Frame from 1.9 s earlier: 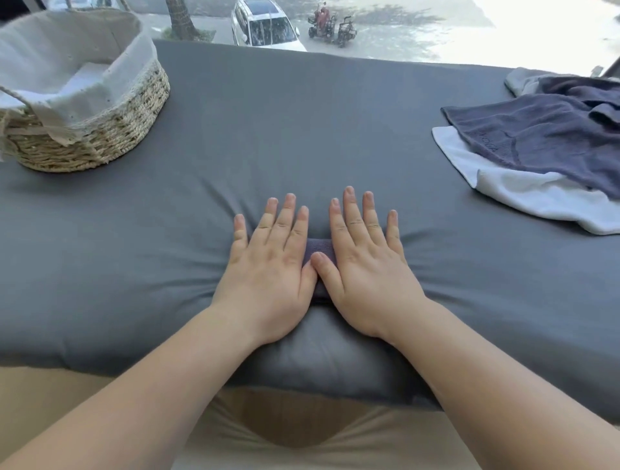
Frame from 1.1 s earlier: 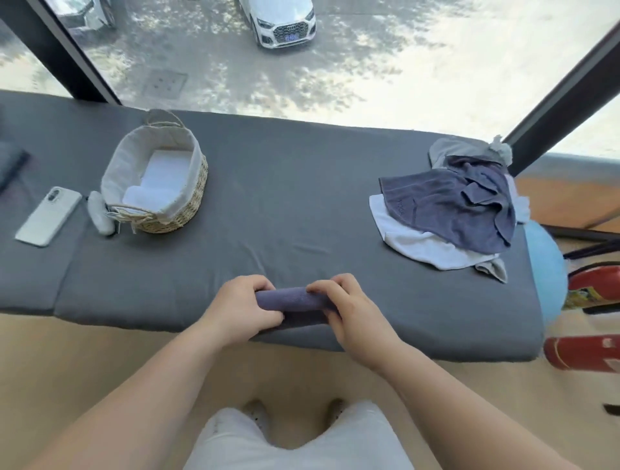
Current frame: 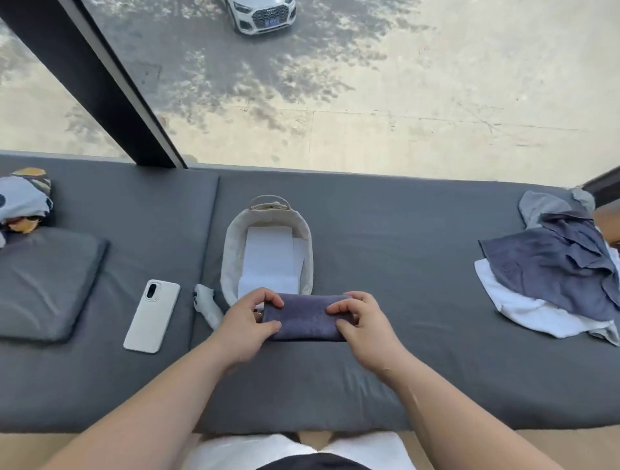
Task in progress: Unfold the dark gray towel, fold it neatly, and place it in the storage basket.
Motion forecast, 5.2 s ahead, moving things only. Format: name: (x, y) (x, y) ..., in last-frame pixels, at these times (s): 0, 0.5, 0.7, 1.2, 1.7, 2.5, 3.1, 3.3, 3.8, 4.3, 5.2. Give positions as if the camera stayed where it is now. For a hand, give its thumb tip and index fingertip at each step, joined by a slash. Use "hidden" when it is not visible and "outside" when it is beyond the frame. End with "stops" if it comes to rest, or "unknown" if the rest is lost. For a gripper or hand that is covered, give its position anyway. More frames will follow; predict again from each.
dark gray towel: (308, 317) (265, 256) (267, 256) (269, 260) (266, 266) stops
dark gray towel: (557, 266) (557, 266) (557, 266) (557, 266) (557, 266) (557, 266) (557, 266) (557, 266) (557, 266) (557, 266) outside
left hand: (274, 326)/(281, 309) (243, 262)/(249, 252) (246, 260)/(255, 251) (259, 273)/(259, 264) (264, 284)/(261, 256) (268, 285)/(259, 257) (321, 291)/(312, 264) (387, 292)/(372, 263) (545, 325)/(520, 297) (557, 323)/(542, 297) outside
right hand: (341, 321)/(327, 314) (289, 256)/(279, 250) (287, 261)/(280, 252) (280, 277)/(280, 257) (277, 291)/(278, 263) (273, 284)/(279, 256) (366, 297)/(373, 265) (437, 310)/(441, 281) (572, 332)/(570, 307) (594, 336)/(590, 320) outside

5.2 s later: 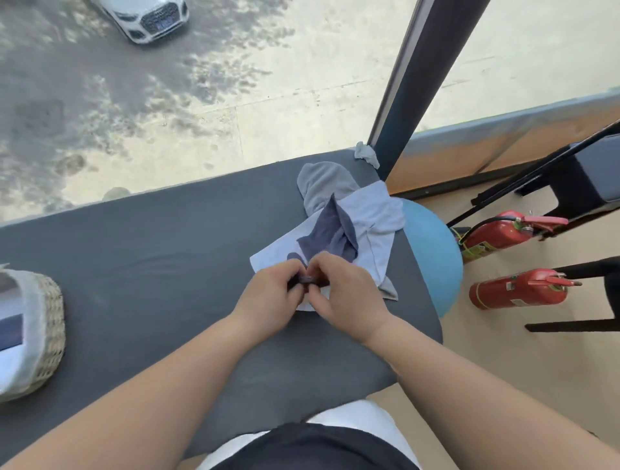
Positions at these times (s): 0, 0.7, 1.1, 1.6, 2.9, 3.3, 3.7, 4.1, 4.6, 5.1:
dark gray towel: (325, 242) (202, 396) (184, 452) outside (220, 364) (200, 378) (211, 371) (202, 376) (203, 383) (210, 378)
left hand: (298, 285)/(302, 287) (80, 465)/outside outside outside (191, 354)/(164, 323) (152, 379)/(131, 360) (99, 404)/(96, 398) (81, 364)/(75, 386) (112, 402)/(116, 393) (122, 407)/(109, 399)
right hand: (315, 286)/(311, 278) (246, 427)/(248, 423) (269, 449)/(256, 455) outside (228, 341)/(245, 299) (213, 345)/(222, 308) (148, 419)/(146, 367) (149, 420)/(147, 366) (125, 402)/(119, 373) (128, 396)/(127, 370)

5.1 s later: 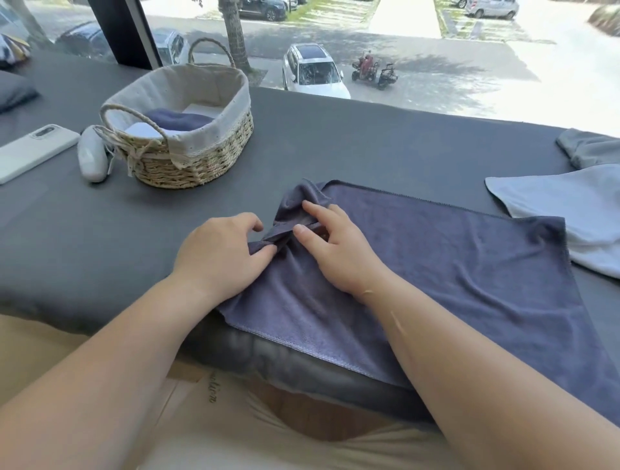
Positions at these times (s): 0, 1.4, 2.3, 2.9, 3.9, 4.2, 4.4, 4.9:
dark gray towel: (412, 276) (293, 270) (418, 291) (434, 282) (430, 300) (425, 306) (422, 304) (324, 277)
left hand: (275, 241)/(263, 225) (130, 253)/(125, 255) (387, 326)/(382, 319) (473, 345)/(475, 346) (335, 302)/(305, 319) (337, 309)/(319, 312) (326, 305)/(315, 310) (206, 283)/(205, 281)
right hand: (296, 227)/(303, 204) (214, 142)/(216, 149) (412, 208)/(413, 181) (463, 219)/(447, 184) (365, 208)/(356, 201) (360, 201)/(350, 200) (366, 193)/(361, 197) (269, 181)/(271, 161)

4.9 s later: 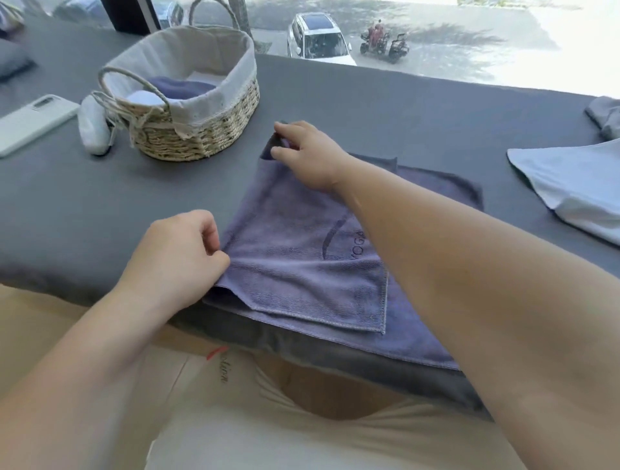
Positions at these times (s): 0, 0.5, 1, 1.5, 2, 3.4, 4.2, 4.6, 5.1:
dark gray towel: (334, 252) (346, 237) (351, 245) (367, 237) (375, 252) (390, 259) (390, 259) (381, 263) (383, 255)
left hand: (214, 256)/(213, 254) (404, 322)/(367, 287) (360, 323)/(371, 297) (363, 287)/(364, 287) (473, 336)/(457, 338) (409, 275)/(355, 208) (354, 206)/(329, 167) (343, 174)/(325, 164) (323, 158)/(323, 154)
right hand: (277, 152)/(279, 131) (390, 176)/(389, 174) (388, 183)/(385, 173) (401, 150)/(394, 139) (458, 219)/(460, 187) (404, 262)/(427, 203) (383, 223)/(413, 185) (448, 184)/(447, 181) (472, 173)/(456, 167)

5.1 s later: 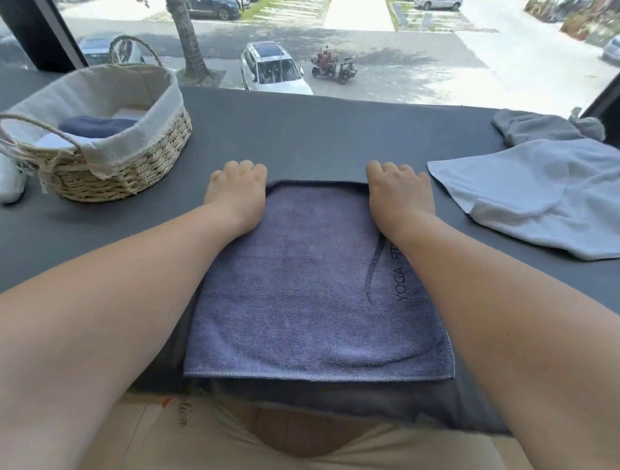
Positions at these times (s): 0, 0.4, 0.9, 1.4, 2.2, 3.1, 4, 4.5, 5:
dark gray towel: (318, 276) (318, 257) (320, 286) (323, 290) (322, 292) (322, 292) (322, 292) (322, 289) (367, 290)
left hand: (255, 184)/(256, 181) (246, 189)/(245, 188) (205, 290)/(215, 288) (206, 313)/(211, 319) (297, 277)/(291, 235) (281, 271)/(254, 225) (248, 261)/(216, 256) (238, 271)/(232, 264) (364, 231)/(359, 212)
right hand: (394, 187)/(379, 183) (392, 190)/(390, 182) (418, 307)/(408, 305) (435, 332)/(419, 332) (308, 283)/(313, 241) (294, 276)/(320, 228) (281, 299)/(319, 239) (277, 300)/(318, 240) (388, 264)/(401, 225)

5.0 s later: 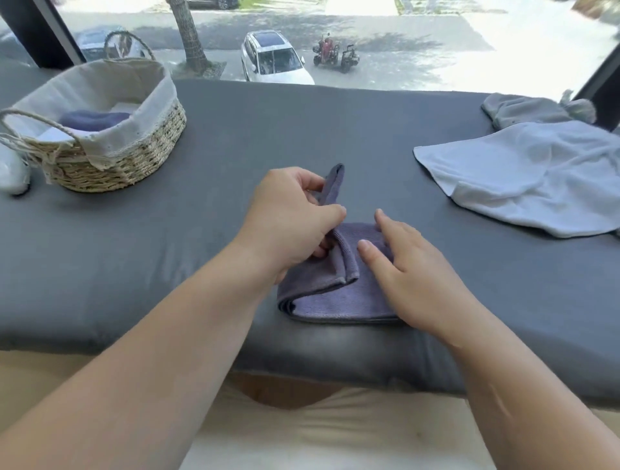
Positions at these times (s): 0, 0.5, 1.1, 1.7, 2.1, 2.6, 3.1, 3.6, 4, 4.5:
dark gray towel: (344, 266) (371, 267) (358, 270) (358, 270) (358, 270) (351, 258) (331, 240) (335, 241) (335, 241) (341, 249)
left hand: (338, 211)/(334, 194) (377, 230)/(387, 219) (395, 292)/(355, 220) (398, 310)/(341, 221) (354, 270)/(329, 220) (322, 264)/(329, 220) (310, 239)/(302, 189) (319, 246)/(307, 206) (312, 227)/(320, 208) (296, 269)/(307, 239)
right hand: (361, 241)/(377, 206) (402, 267)/(403, 237) (406, 271)/(400, 268) (368, 267)/(374, 225) (362, 276)/(367, 224) (378, 340)/(356, 256) (323, 325)/(323, 253) (351, 236)/(355, 166) (361, 231)/(364, 214) (384, 254)/(359, 220)

